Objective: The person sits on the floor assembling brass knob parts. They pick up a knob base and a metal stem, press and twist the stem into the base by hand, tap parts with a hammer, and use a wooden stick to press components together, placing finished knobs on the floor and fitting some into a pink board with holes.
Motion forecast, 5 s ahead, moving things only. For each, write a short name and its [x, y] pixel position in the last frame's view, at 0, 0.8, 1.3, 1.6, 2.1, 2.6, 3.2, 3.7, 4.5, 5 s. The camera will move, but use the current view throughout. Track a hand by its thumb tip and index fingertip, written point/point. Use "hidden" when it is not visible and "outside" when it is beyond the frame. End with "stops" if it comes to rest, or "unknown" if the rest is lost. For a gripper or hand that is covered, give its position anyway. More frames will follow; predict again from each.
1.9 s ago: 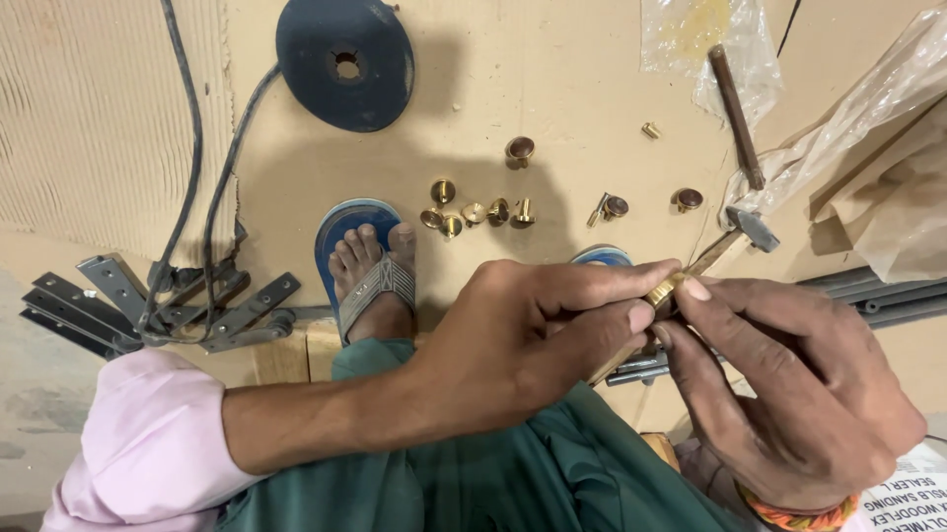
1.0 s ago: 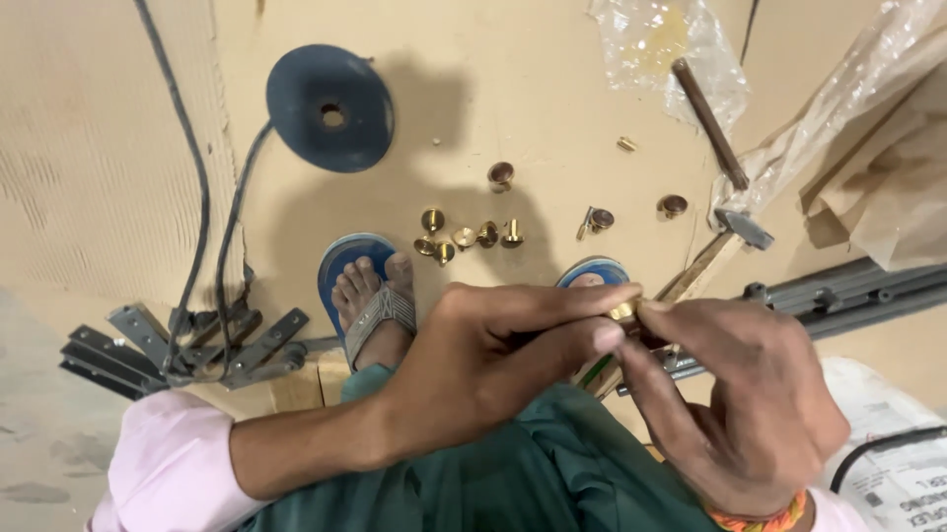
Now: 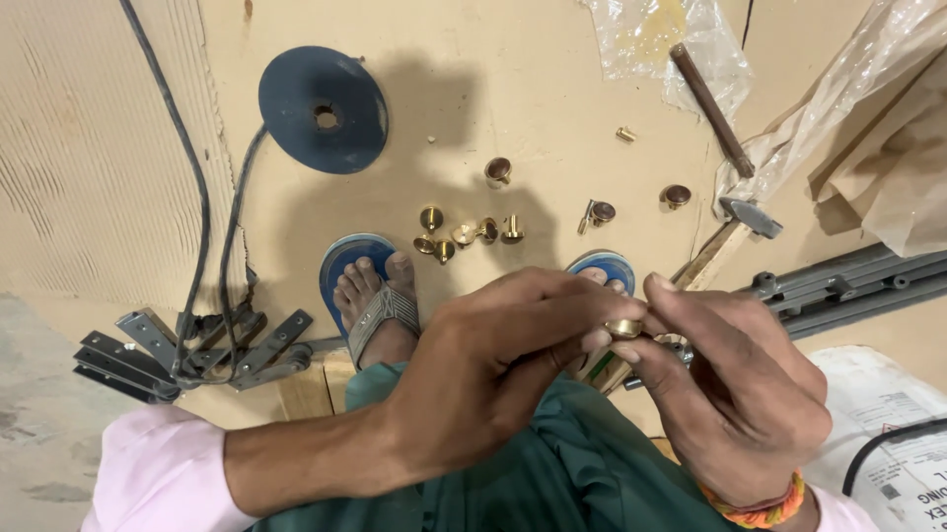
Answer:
brass knob with brown cap: [624, 327] [613, 306] [601, 297] [610, 294] [599, 258] [611, 268] [624, 286] [628, 298] [632, 306] [644, 318]
left hand: [587, 341]/[622, 303] [584, 317]/[589, 293] [570, 306]/[577, 290] [581, 298]/[580, 288] [565, 248]/[582, 236] [574, 265]/[591, 251] [583, 292]/[597, 275] [586, 307]/[597, 286] [619, 363]/[637, 238] [673, 381]/[701, 307]
right hand: [626, 340]/[664, 282] [612, 320]/[631, 289] [600, 312]/[617, 288] [607, 307]/[622, 282] [611, 301]/[628, 222] [612, 303]/[636, 237] [617, 300]/[628, 246] [617, 314]/[632, 259] [632, 319]/[630, 287] [661, 320]/[668, 297]

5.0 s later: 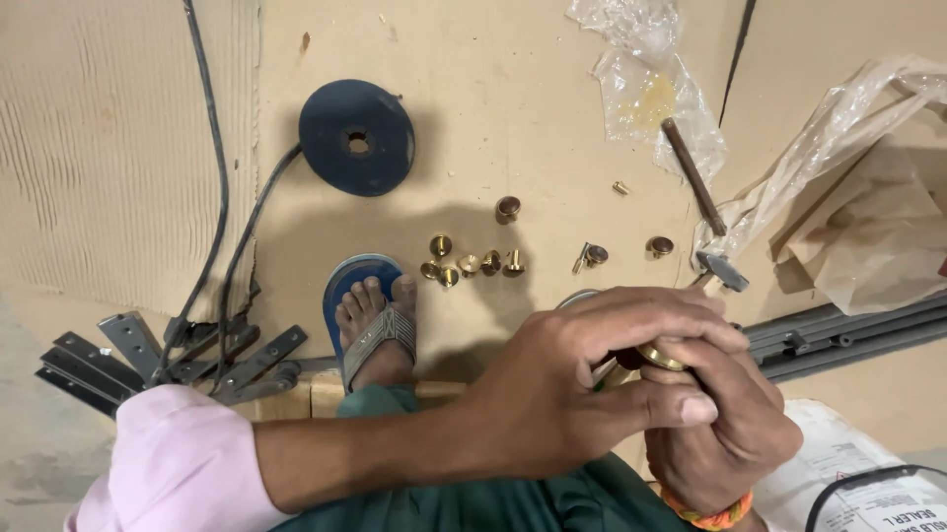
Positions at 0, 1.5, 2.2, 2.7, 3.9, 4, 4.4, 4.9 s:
brass knob with brown cap: [658, 356] [696, 327] [658, 335] [664, 394] [658, 385] [657, 386] [671, 377] [665, 363]
left hand: [698, 406]/[716, 346] [642, 347]/[678, 289] [627, 323]/[662, 303] [637, 391]/[650, 269] [715, 471]/[740, 327] [709, 475]/[743, 335] [707, 453]/[743, 369] [707, 423]/[726, 366]
right hand: [666, 361]/[673, 341] [737, 340]/[726, 305] [705, 348]/[707, 324] [644, 412]/[649, 359] [657, 397]/[665, 359] [659, 397]/[661, 365] [678, 404]/[676, 356] [678, 367]/[673, 343]

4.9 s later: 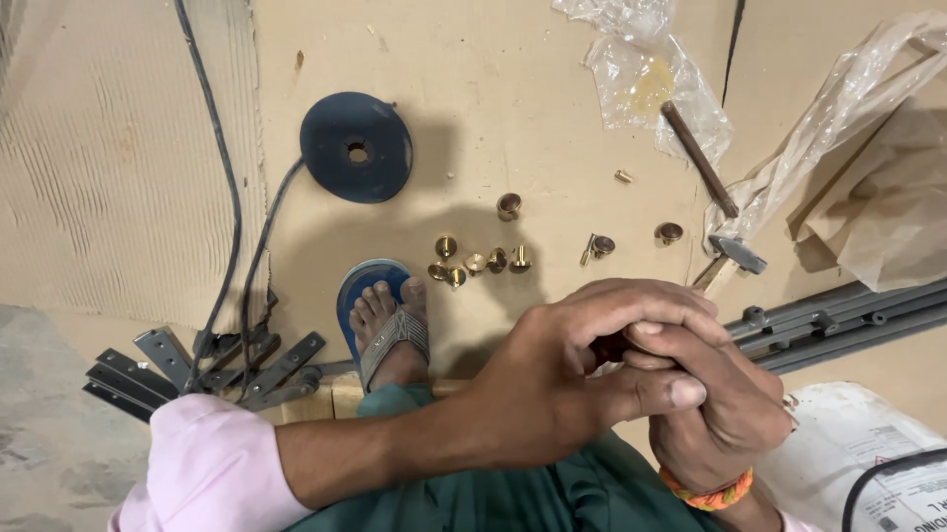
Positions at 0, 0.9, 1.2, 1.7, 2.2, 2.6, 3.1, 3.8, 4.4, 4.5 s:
brass knob with brown cap: [645, 344] [638, 321] [648, 329] [646, 341] [659, 348] [633, 349] [666, 370] [653, 343] [659, 341] [661, 337]
left hand: [684, 399]/[700, 340] [666, 386]/[682, 267] [610, 348]/[627, 271] [614, 350]/[625, 321] [617, 350]/[608, 302] [673, 427]/[680, 290] [703, 431]/[723, 356] [701, 406]/[709, 303] [694, 389]/[706, 322] [691, 382]/[705, 319]
right hand: [663, 348]/[657, 325] [646, 332]/[659, 292] [648, 347]/[667, 305] [632, 364]/[670, 316] [641, 363]/[650, 318] [635, 362]/[638, 327] [662, 373]/[664, 344] [648, 362]/[661, 321] [655, 353]/[656, 322] [659, 350]/[659, 319]

